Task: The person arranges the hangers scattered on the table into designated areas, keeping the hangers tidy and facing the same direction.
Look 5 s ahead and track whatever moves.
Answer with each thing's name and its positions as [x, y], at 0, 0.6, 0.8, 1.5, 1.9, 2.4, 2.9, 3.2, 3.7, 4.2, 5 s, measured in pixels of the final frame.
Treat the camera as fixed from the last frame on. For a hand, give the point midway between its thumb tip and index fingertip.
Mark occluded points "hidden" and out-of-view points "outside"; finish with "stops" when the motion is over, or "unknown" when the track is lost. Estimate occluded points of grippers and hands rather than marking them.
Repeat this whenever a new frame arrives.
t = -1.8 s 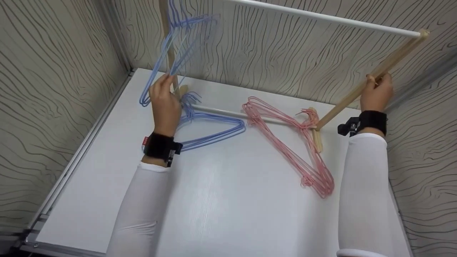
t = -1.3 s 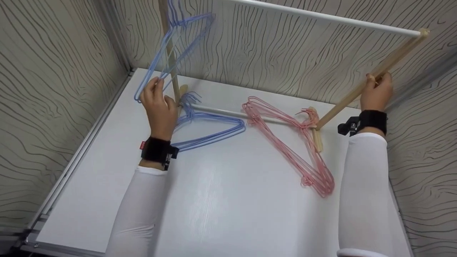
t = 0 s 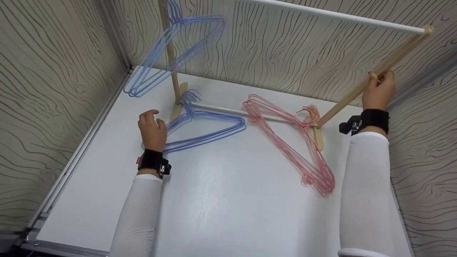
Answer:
blue wire hanger: [194, 128] [194, 128] [194, 128] [195, 128] [194, 128] [194, 126] [196, 122] [198, 115] [199, 99] [203, 85] [216, 71]
left hand: [165, 122] [170, 139] [170, 142] [169, 142] [168, 140] [169, 136] [169, 132] [169, 127] [171, 118] [178, 115] [190, 106]

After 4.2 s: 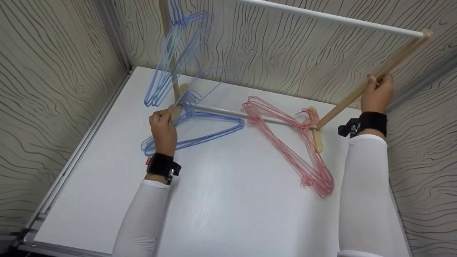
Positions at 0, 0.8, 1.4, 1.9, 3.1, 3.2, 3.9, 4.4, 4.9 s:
blue wire hanger: [204, 86] [216, 73] [205, 55] [198, 43] [189, 46] [188, 46] [185, 51] stops
left hand: [178, 116] [190, 108] [181, 98] [173, 91] [169, 89] [169, 89] [169, 99] [173, 105] [192, 117]

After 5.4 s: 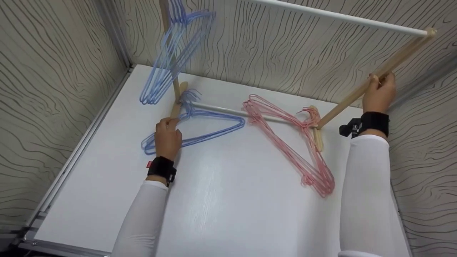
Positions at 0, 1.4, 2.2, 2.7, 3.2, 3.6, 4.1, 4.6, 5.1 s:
blue wire hanger: [194, 127] [195, 127] [198, 135] [201, 131] [204, 124] [210, 120] [210, 113] [202, 96] [199, 87]
left hand: [184, 130] [179, 141] [176, 146] [180, 139] [183, 133] [187, 132] [189, 129] [188, 122] [188, 116]

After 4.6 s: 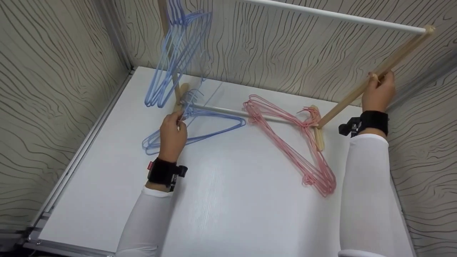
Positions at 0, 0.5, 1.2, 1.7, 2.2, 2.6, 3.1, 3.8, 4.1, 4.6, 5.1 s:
blue wire hanger: [201, 96] [198, 88] [193, 64] [198, 48] [193, 40] [193, 38] [193, 40] [193, 45] [192, 47] [189, 51] [189, 55]
left hand: [189, 122] [188, 117] [187, 110] [183, 102] [184, 95] [184, 89] [185, 88] [181, 93] [177, 96] [176, 106] [176, 118]

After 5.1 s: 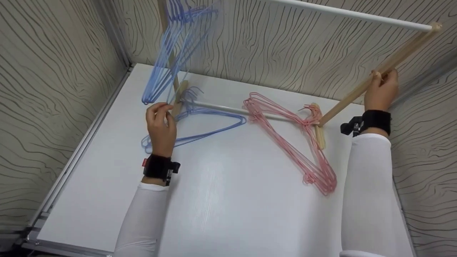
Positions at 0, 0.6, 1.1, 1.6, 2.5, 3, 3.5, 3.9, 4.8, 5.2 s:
left hand: [176, 116] [175, 131] [175, 140] [171, 141] [171, 142] [172, 140] [165, 140] [167, 143] stops

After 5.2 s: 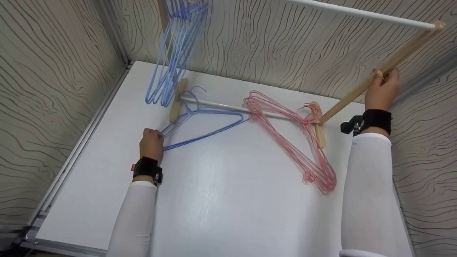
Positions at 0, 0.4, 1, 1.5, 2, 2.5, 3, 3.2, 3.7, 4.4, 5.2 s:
blue wire hanger: [197, 125] [197, 122] [198, 121] [205, 118] [203, 99] [201, 83] [198, 61] [195, 51] [194, 49] [195, 49] [191, 51]
left hand: [168, 143] [166, 138] [167, 135] [169, 133] [172, 132] [170, 125] [168, 119] [168, 117] [177, 111] [184, 107] [184, 112]

